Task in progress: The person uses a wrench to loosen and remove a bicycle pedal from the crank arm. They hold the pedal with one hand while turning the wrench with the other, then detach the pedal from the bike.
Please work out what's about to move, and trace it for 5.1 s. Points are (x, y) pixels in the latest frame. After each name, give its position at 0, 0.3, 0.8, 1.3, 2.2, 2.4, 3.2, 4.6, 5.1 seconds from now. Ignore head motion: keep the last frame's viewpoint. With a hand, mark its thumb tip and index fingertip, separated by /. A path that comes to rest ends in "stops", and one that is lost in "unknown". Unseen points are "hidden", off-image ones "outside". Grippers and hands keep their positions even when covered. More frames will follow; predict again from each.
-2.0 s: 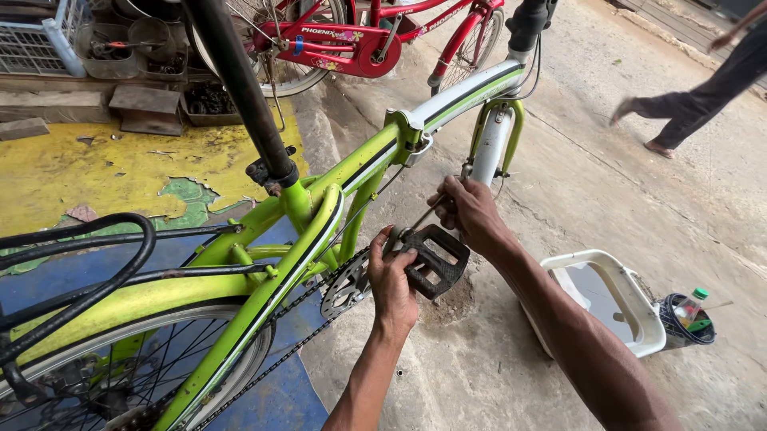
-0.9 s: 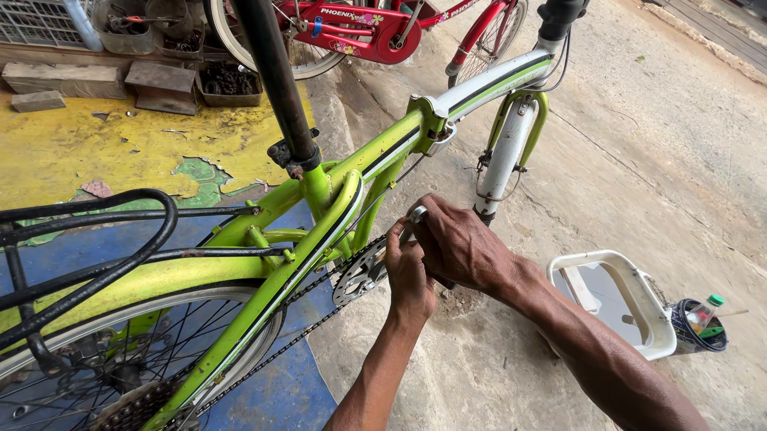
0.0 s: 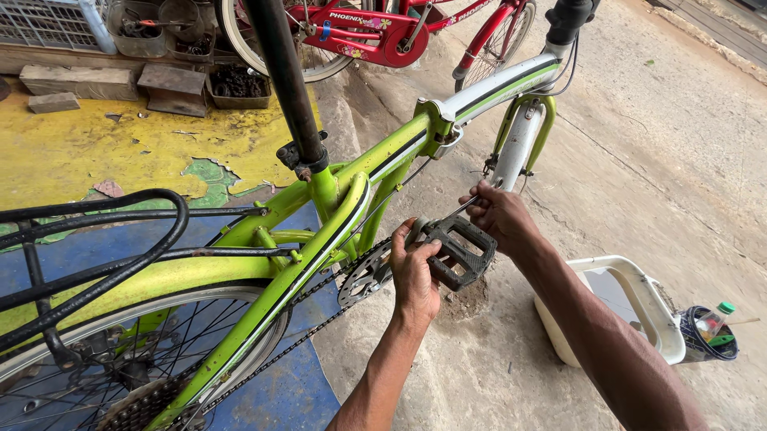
silver combination wrench: (463, 207) (462, 179) (430, 184) (462, 195) (431, 226) (450, 214) (496, 208) (463, 208) (473, 189)
black bicycle pedal: (460, 253) (452, 236) (434, 239) (444, 253) (442, 274) (443, 271) (467, 274) (452, 261) (446, 253)
left hand: (436, 245)/(417, 220) (429, 232)/(412, 209) (415, 231)/(399, 208) (422, 243)/(404, 220) (430, 254)/(411, 223) (423, 257)/(408, 229) (447, 259)/(429, 233) (432, 247)/(415, 223) (426, 240)/(406, 215)
right hand: (484, 178)/(478, 188) (474, 155)/(464, 175) (434, 166)/(430, 184) (479, 168)/(472, 179) (436, 207)/(435, 218) (457, 191)/(450, 208) (516, 183)/(501, 200) (478, 184)/(471, 195) (496, 162)/(486, 173)

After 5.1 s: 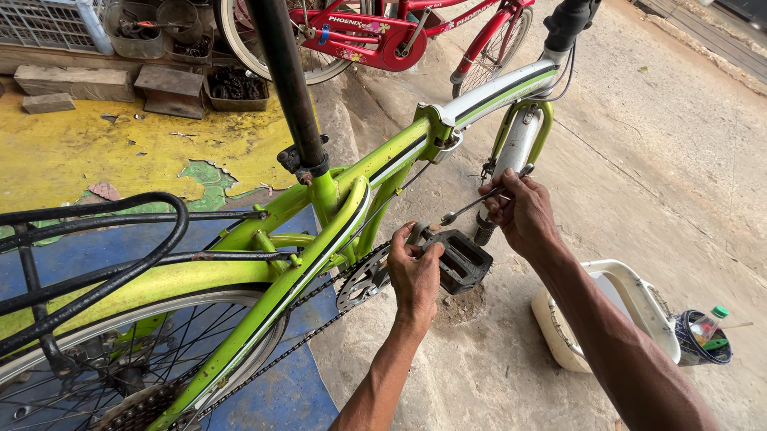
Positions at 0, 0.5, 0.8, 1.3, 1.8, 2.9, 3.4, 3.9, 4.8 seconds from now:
silver combination wrench: (485, 196) (431, 207) (386, 214) (386, 215) (415, 220) (403, 233) (407, 235) (407, 235) (409, 225)
black bicycle pedal: (459, 261) (436, 258) (417, 268) (394, 265) (403, 259) (417, 253) (425, 254) (424, 254) (412, 263)
left hand: (439, 248)/(417, 222) (416, 243)/(396, 220) (400, 240)/(380, 218) (386, 256)/(352, 238) (396, 249)/(361, 231) (409, 244)/(377, 227) (417, 246)/(385, 229) (417, 246)/(386, 228) (410, 252)/(380, 233)
right hand: (510, 169)/(499, 180) (437, 192)/(433, 203) (388, 217)/(386, 216) (390, 197)/(388, 210) (434, 198)/(428, 205) (411, 213)/(401, 227) (418, 211)/(407, 224) (418, 209)/(404, 218) (414, 218)/(411, 223)

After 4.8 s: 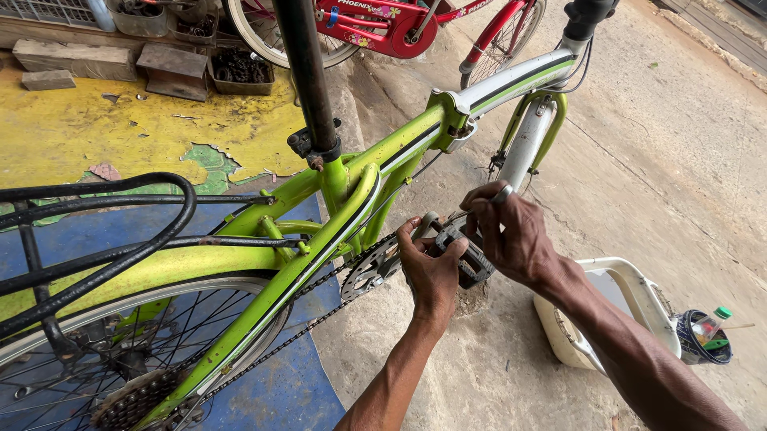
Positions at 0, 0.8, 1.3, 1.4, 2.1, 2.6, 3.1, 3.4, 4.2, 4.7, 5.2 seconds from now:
silver combination wrench: (472, 208) (398, 275) (494, 243) (502, 246) (502, 249) (480, 262) (514, 249) (474, 261) (491, 247) (526, 243) (513, 245)
black bicycle pedal: (465, 255) (485, 284) (500, 306) (505, 310) (475, 316) (478, 313) (472, 313) (469, 322) (475, 323) (472, 321) (467, 320)
left hand: (463, 242)/(425, 219) (472, 272)/(426, 259) (493, 289)/(447, 257) (495, 289)/(446, 259) (471, 301)/(428, 265) (473, 299)/(430, 262) (467, 298)/(424, 264) (465, 299)/(423, 265) (471, 317)/(426, 291) (458, 320)/(433, 291) (446, 317)/(427, 283)
right hand: (481, 200)/(473, 206) (410, 292)/(413, 279) (499, 227)/(491, 242) (509, 227)/(497, 243) (530, 224)/(508, 238) (503, 246)/(493, 252) (543, 230)/(522, 244) (479, 252)/(474, 264) (526, 225)/(509, 235) (569, 218)/(545, 231) (554, 223)/(522, 233)

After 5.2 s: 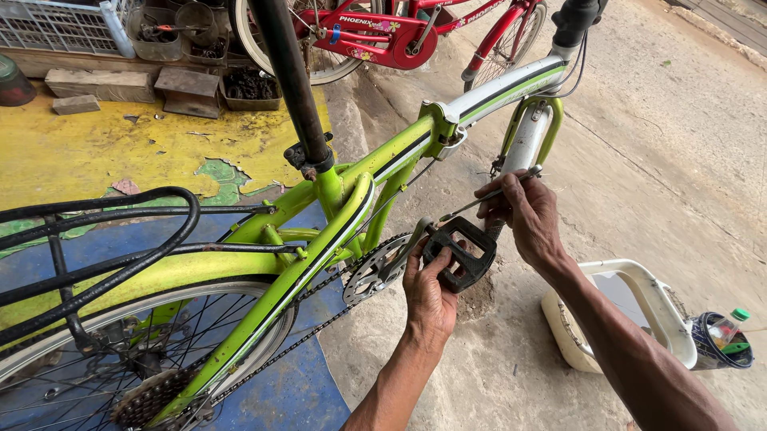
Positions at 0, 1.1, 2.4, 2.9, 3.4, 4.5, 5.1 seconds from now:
silver combination wrench: (488, 196) (471, 213) (468, 210) (468, 218) (468, 206) (473, 207) (479, 204)
right hand: (512, 178)/(494, 188) (488, 192)/(478, 202) (484, 185)/(475, 194) (477, 199)/(468, 207) (481, 189)/(471, 199) (495, 184)/(481, 197) (502, 181)/(482, 197)

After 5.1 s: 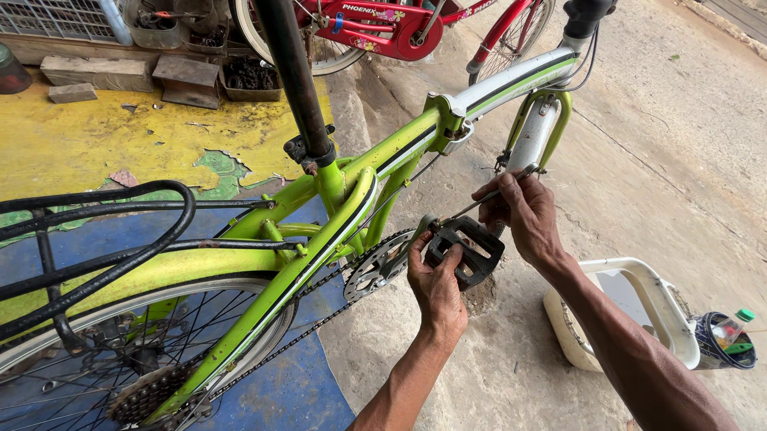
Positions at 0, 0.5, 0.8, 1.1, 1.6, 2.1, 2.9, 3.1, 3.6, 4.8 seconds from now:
silver combination wrench: (485, 198) (473, 198) (474, 206) (473, 210) (487, 197) (480, 203) (480, 208) (481, 202) (458, 207) (469, 220)
black bicycle pedal: (465, 251) (465, 252) (465, 252) (465, 250) (464, 253) (463, 256) (464, 260) (463, 260) (459, 266) (456, 264)
left hand: (458, 247)/(432, 231) (459, 251)/(433, 234) (459, 249)/(432, 231) (458, 249)/(430, 232) (456, 249)/(433, 234) (458, 253)/(435, 240) (457, 255)/(436, 236) (456, 257)/(434, 240) (453, 258)/(436, 239) (448, 260)/(425, 240)
right hand: (509, 175)/(488, 191) (492, 168)/(479, 186) (490, 182)/(481, 190) (489, 189)/(482, 195) (511, 171)/(494, 186) (493, 189)/(481, 199) (504, 183)/(490, 196) (496, 180)/(483, 194) (465, 195)/(457, 205) (484, 201)/(475, 208)

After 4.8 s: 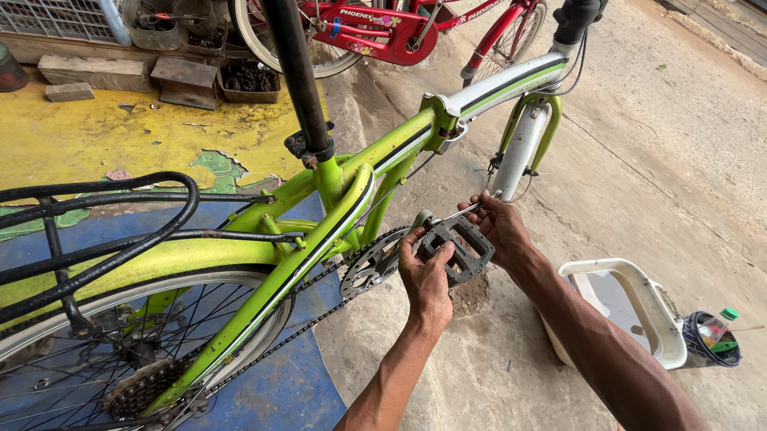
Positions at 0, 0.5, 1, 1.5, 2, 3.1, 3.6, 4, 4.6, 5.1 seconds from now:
silver combination wrench: (467, 210) (469, 204) (473, 198) (467, 192) (439, 201) (472, 208) (474, 204) (471, 192) (455, 194) (438, 206)
left hand: (448, 245)/(426, 228) (450, 244)/(426, 227) (449, 244)/(424, 228) (450, 244)/(410, 219) stops
right hand: (481, 192)/(473, 199) (486, 183)/(477, 191) (489, 176)/(477, 186) (480, 168)/(469, 185) (437, 191)/(440, 201) (488, 190)/(481, 195) (490, 187)/(481, 193) (486, 168)/(474, 182) (457, 174)/(450, 191) (440, 201)/(437, 206)

